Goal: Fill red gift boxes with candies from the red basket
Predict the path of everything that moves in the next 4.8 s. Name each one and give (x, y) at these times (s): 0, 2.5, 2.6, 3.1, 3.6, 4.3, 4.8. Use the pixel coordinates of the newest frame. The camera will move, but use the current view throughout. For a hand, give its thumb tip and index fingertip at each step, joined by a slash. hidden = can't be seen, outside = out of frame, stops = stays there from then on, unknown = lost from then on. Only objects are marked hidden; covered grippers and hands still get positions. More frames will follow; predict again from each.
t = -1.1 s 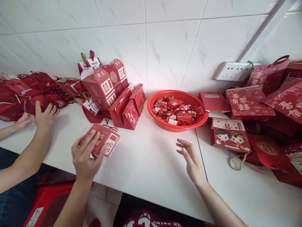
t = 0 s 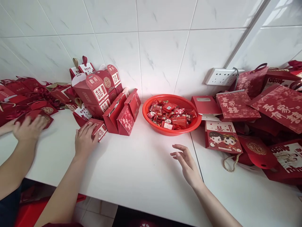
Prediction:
red gift box with white double-happiness label and red cord: (96, 130) (100, 124) stops
red gift box with round gold emblem and beige rope handle: (255, 152) (213, 135) (179, 143) (169, 145) (173, 149) (175, 153) (174, 155)
left hand: (98, 132)/(96, 124) (156, 217)/(171, 223) (162, 174)/(171, 180) (170, 155)/(169, 151) (169, 157)/(170, 163) (175, 162)/(176, 151) (175, 145)/(176, 136)
right hand: (178, 153)/(175, 147) (244, 158)/(255, 149) (205, 157)/(200, 153) (177, 165)/(174, 162) (177, 160)/(170, 153) (185, 147)/(183, 138) (187, 144)/(188, 157)

